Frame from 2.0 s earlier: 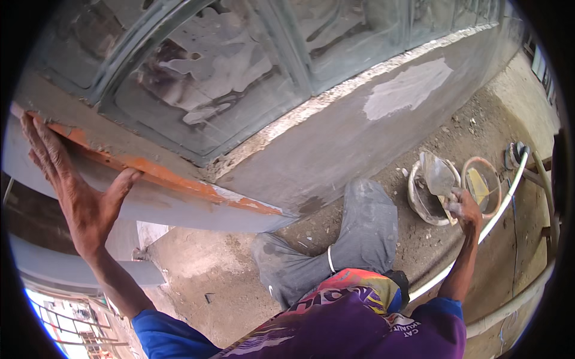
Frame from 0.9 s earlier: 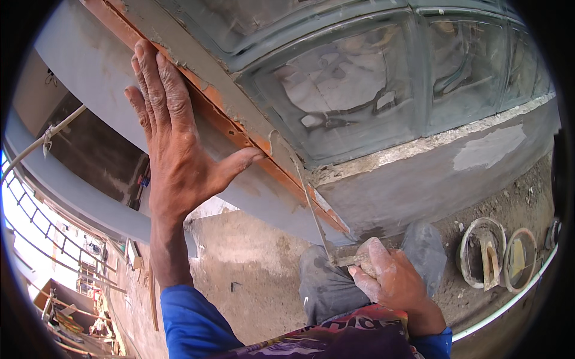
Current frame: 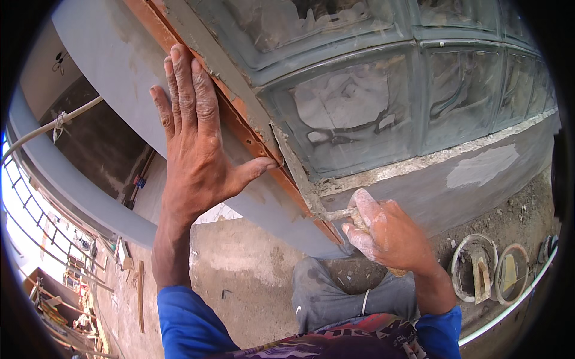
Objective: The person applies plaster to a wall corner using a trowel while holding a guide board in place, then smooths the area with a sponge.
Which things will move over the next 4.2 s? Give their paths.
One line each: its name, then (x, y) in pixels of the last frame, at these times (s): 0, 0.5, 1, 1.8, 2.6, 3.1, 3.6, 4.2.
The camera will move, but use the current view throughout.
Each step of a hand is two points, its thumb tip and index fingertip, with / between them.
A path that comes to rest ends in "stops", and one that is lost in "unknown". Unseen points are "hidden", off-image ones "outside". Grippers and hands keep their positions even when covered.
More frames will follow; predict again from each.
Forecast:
metal trowel with wooden handle: (316, 206) (339, 245) (321, 199) (326, 220) (331, 228) (330, 231) (319, 230) (339, 242)
right hand: (349, 229)/(358, 212) (365, 267)/(375, 256) (347, 218)/(354, 203) (356, 242)/(366, 230) (366, 250)/(377, 238) (362, 254)/(369, 244) (364, 253)/(365, 236) (381, 268)/(387, 249)

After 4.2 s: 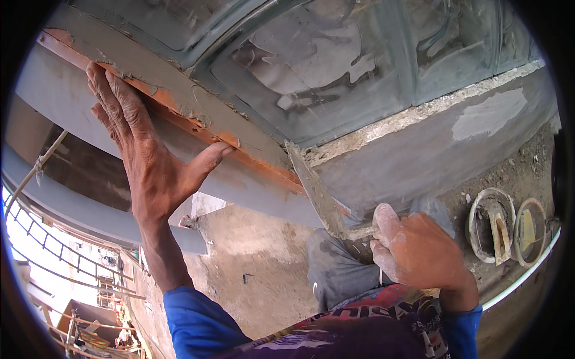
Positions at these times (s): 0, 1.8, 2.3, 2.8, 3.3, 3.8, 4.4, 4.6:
metal trowel with wooden handle: (332, 220) (494, 262) (484, 222) (502, 233) (333, 239) (303, 247) (326, 231) (323, 241)
right hand: (384, 246)/(391, 223) (501, 270)/(501, 271) (483, 229)/(483, 233) (502, 245)/(502, 247) (360, 274)/(365, 248) (325, 292)/(337, 266) (357, 258)/(368, 251) (350, 257)/(377, 262)

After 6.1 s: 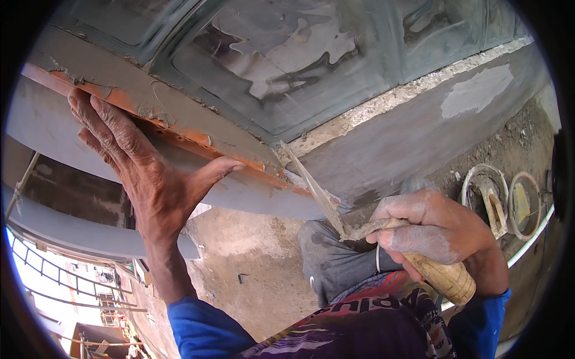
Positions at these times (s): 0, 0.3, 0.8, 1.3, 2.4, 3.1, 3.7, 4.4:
metal trowel with wooden handle: (341, 231) (324, 224) (309, 256) (336, 211) (319, 215) (315, 184) (287, 167) (272, 163)
long orange wooden guide board: (171, 133) (171, 134) (170, 136) (172, 132) (163, 132) (165, 125) (162, 102) (153, 101)
right hand: (382, 235)/(389, 250) (362, 232)/(371, 245) (365, 259)/(366, 255) (364, 218)/(366, 215) (351, 215)/(349, 207) (344, 192)/(343, 188) (317, 177)/(315, 167) (308, 184)/(306, 171)

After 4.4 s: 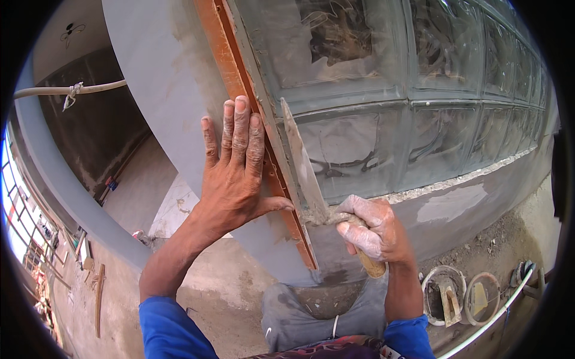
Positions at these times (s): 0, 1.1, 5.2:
metal trowel with wooden handle: (319, 211) (294, 182) (434, 310)
long orange wooden guide board: (261, 135) (257, 123) hidden
right hand: (337, 228)/(336, 222) (324, 202)/(333, 197) (491, 295)/(492, 297)

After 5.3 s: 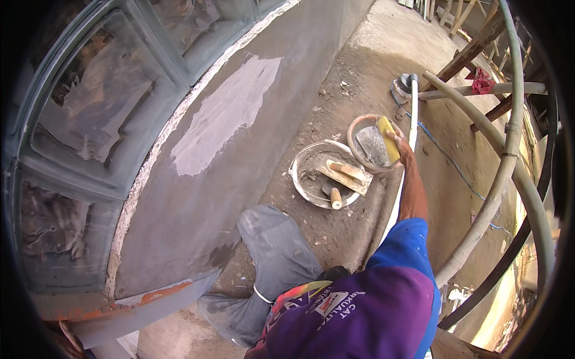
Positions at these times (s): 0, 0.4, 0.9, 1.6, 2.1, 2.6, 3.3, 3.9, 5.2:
yellow sponge: (388, 138) (371, 155) (341, 154) hidden hidden hidden hidden hidden hidden
right hand: (386, 133)/(387, 133) (378, 160)/(390, 154) unknown

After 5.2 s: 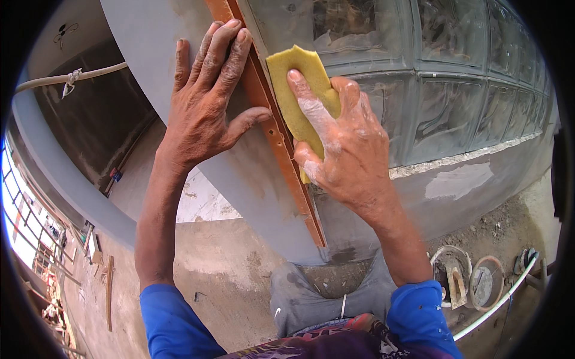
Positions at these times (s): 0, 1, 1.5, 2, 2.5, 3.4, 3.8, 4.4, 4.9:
long orange wooden guide board: (256, 90) (260, 104) (263, 98) (259, 88) (255, 81) (157, 130) (163, 124) (146, 140) (126, 158)
yellow sponge: (301, 99) (335, 214) (327, 193) (378, 236) (396, 239) (403, 227) (409, 228) (407, 226) (417, 227)
left hand: (269, 122)/(246, 34) (271, 121)/(250, 32) (275, 117)/(252, 30) (279, 84)/(250, 36) (259, 73)/(248, 39) (179, 162)/(164, 139) (177, 165)/(164, 140) (155, 191)/(158, 155) (172, 233)/(154, 219)
right hand: (307, 149)/(292, 80) (338, 245)/(333, 200) (329, 227)/(327, 181) (374, 256)/(380, 219) (391, 255)/(401, 221) (395, 245)/(419, 208) (399, 245)/(427, 209) (399, 243)/(429, 206) (411, 242)/(442, 210)

